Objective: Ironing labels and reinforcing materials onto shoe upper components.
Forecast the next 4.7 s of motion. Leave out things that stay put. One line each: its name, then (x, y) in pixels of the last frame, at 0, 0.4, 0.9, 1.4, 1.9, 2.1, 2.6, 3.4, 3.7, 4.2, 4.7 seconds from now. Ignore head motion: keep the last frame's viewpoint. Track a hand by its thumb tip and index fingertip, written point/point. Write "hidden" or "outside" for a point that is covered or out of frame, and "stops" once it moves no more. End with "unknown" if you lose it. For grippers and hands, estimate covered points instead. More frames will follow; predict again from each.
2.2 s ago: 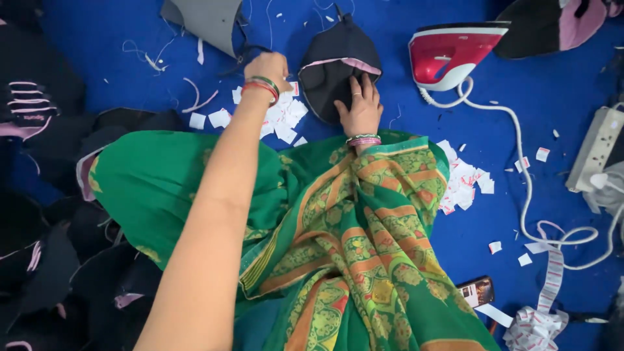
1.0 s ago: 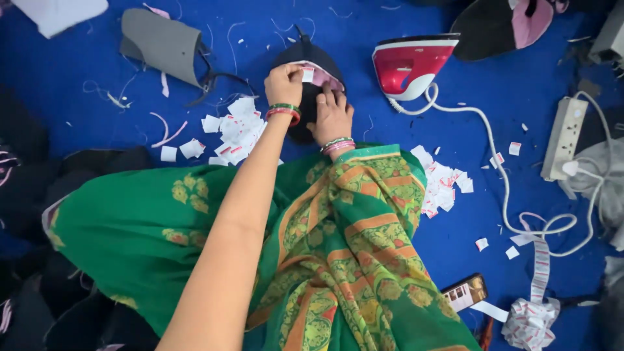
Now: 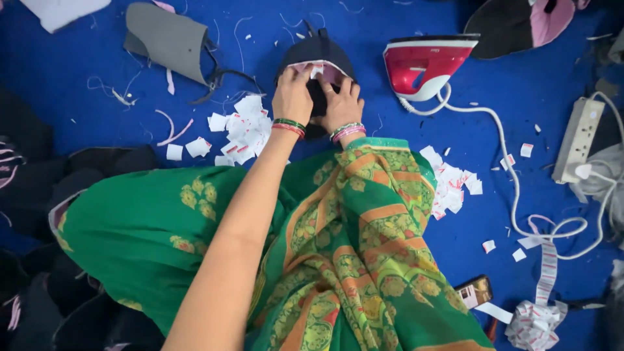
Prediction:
red and white iron: (425, 65) (425, 65) (425, 65) (425, 65) (397, 99) (371, 110) (349, 92) (363, 95) (359, 95) (357, 90) (349, 82)
black shoe upper with pink lining: (316, 82) (315, 80) (315, 80) (316, 81) (318, 79) (317, 79) (316, 78) (322, 72) (328, 74) stops
left hand: (304, 83)/(311, 69) (308, 96)/(311, 73) (309, 96)/(308, 72) (307, 93)/(306, 71) (308, 92)/(308, 71) (308, 92)/(310, 70) (306, 90)/(306, 66) (307, 93)/(310, 71) (312, 97)/(305, 66) (315, 99)/(307, 58) (314, 102)/(308, 59)
right hand: (313, 124)/(321, 75) (318, 117)/(320, 74) (320, 119)/(320, 78) (394, 104)/(419, 102) (389, 94)/(409, 68) (356, 114)/(366, 82) (330, 83)/(345, 63) (342, 92)/(358, 71) (341, 83)/(361, 64) (338, 90)/(353, 71) (331, 71)/(350, 52)

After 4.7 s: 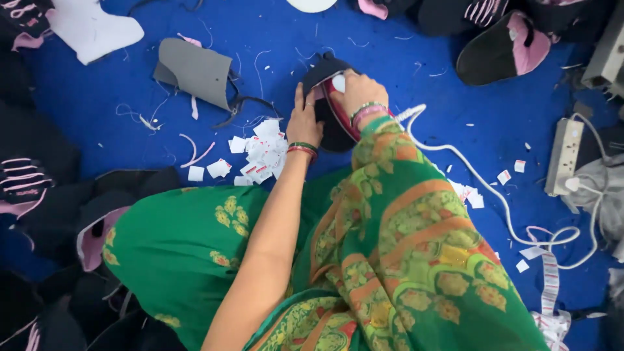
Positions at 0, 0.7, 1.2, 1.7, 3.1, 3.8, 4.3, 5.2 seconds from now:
red and white iron: (351, 102) (357, 106) (409, 105) (406, 85) (424, 90) stops
black shoe upper with pink lining: hidden hidden hidden hidden (221, 123) (333, 121) (325, 117) (339, 120)
left hand: (320, 126)/(311, 88) (318, 122)/(326, 92) (305, 99)/(315, 83) outside (157, 114)/(168, 109) (278, 102)/(287, 77) (264, 177)/(257, 157) (320, 94)/(322, 90)
right hand: (333, 96)/(348, 78) (338, 102)/(353, 84) (399, 108)/(417, 90) (399, 100)/(412, 88) (348, 152)/(335, 140) (339, 140)/(344, 124) (336, 139)/(341, 118) (334, 151)/(338, 109)

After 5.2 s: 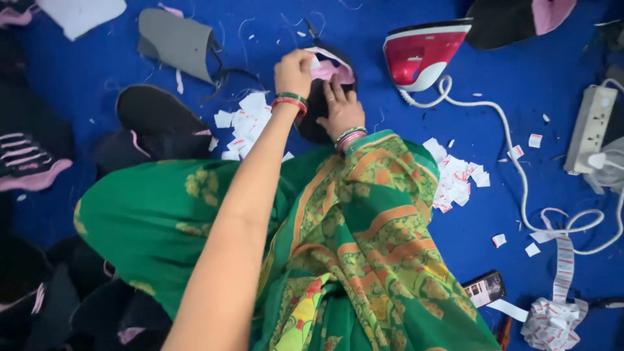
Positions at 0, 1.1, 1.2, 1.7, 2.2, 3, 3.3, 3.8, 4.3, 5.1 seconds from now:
red and white iron: (422, 56) (422, 56) (422, 56) (422, 56) (422, 56) (394, 86) (363, 87) (368, 83) (370, 86) (353, 84)
black shoe upper with pink lining: (328, 90) (317, 80) (317, 80) (317, 80) (319, 84) (320, 85) (316, 82) (318, 78) stops
left hand: (308, 59)/(310, 54) (307, 88)/(314, 68) (309, 89)/(310, 69) (308, 91)/(307, 70) (307, 91)/(305, 75) (308, 88)/(305, 75) (307, 88)/(305, 74) (308, 86)/(305, 67) (310, 86)/(309, 66) (289, 86)/(296, 60)
right hand: (321, 123)/(327, 78) (314, 118)/(321, 70) (314, 116)/(321, 71) (312, 117)/(317, 71) (330, 97)/(339, 64) (378, 93)/(398, 63) (334, 95)/(348, 63) (338, 87)/(354, 56) (343, 93)/(356, 72) (332, 83)/(348, 56)

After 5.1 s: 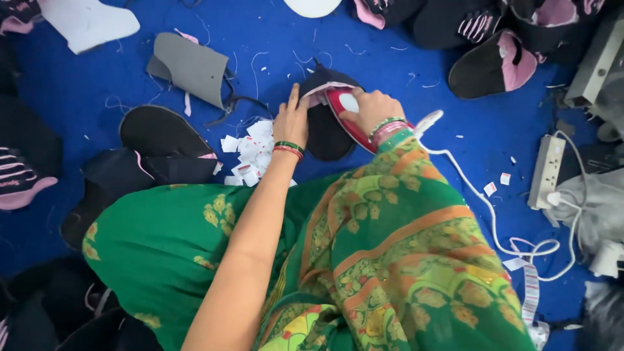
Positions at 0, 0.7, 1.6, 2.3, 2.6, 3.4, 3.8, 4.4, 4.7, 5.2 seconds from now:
red and white iron: (361, 117) (368, 124) (370, 115) (420, 129) (421, 98) (425, 92) (413, 108) stops
black shoe upper with pink lining: (329, 110) (335, 109) (337, 108) (313, 109) hidden hidden hidden hidden hidden hidden
black shoe upper with pink lining: (109, 182) (109, 182) (109, 182) (109, 182) (109, 182) (109, 182) (131, 187) (201, 102) (322, 136) (332, 120)
left hand: (298, 118)/(305, 94) (302, 118)/(314, 88) (314, 114)/(324, 106) (315, 58)/(309, 53) outside (235, 171)/(225, 168) (170, 191)/(137, 162) (179, 71)/(181, 63) (311, 79)/(307, 77) (319, 144)/(316, 109)
right hand: (341, 116)/(355, 92) (345, 131)/(350, 109) (344, 116)/(359, 93) (404, 122)/(425, 115) (406, 99)/(420, 98) (403, 103)/(425, 96) (380, 142)/(381, 134) (315, 174)/(333, 129) (327, 157)/(341, 126) (349, 135)/(371, 131)

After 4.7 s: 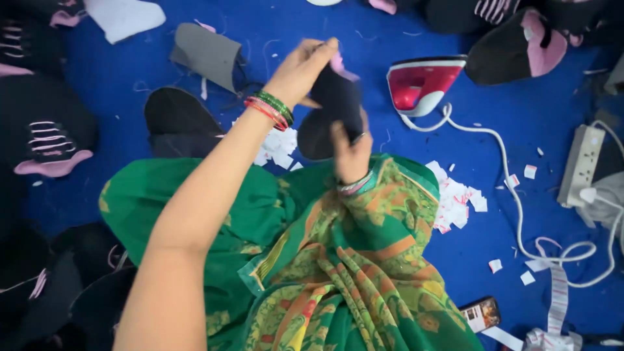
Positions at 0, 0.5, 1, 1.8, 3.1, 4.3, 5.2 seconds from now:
red and white iron: (423, 85) (423, 85) (423, 85) (423, 85) (423, 85) (423, 85) (437, 77)
black shoe upper with pink lining: (331, 105) (345, 97) (332, 102) (341, 110) (347, 103) stops
small white label: hidden hidden hidden (325, 116) (352, 89) (343, 82) (343, 82)
left hand: (324, 44)/(321, 44) (329, 118)/(329, 82) (253, 112)/(252, 107) (319, 107)/(323, 106) (348, 87)/(350, 85) (336, 110)/(345, 89) (336, 106)/(343, 89)
right hand: (334, 127)/(352, 97) (362, 115)/(384, 111) (331, 117)/(341, 99) (332, 133)/(340, 107) (340, 129)/(352, 92) (343, 122)/(352, 87) (423, 98)/(444, 95)

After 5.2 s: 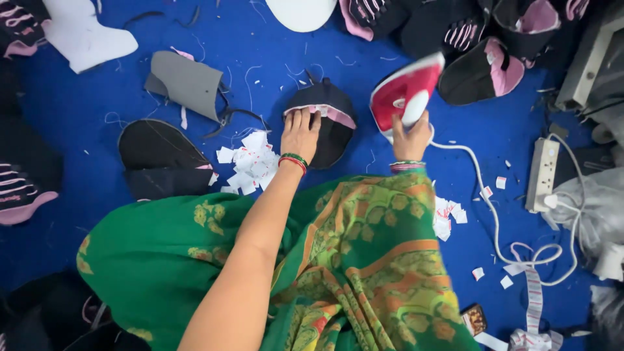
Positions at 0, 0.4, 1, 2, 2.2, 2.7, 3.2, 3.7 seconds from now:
red and white iron: (405, 96) (374, 133) (351, 124) (341, 118) (341, 121) (360, 127) (354, 125) (359, 126)
black shoe upper with pink lining: (322, 122) (317, 118) (316, 113) (320, 109) (321, 109) (320, 113) stops
left hand: (312, 127)/(317, 110) (311, 124)/(314, 107) (309, 122)/(310, 104) (310, 125)/(300, 102) (307, 127)/(298, 94) (299, 132)/(300, 96) stops
right hand: (394, 113)/(413, 109) (359, 140)/(364, 111) (336, 121)/(345, 98) (331, 112)/(341, 91) (328, 116)/(334, 92) (342, 123)/(349, 99) (338, 125)/(345, 106) (342, 122)/(351, 97)

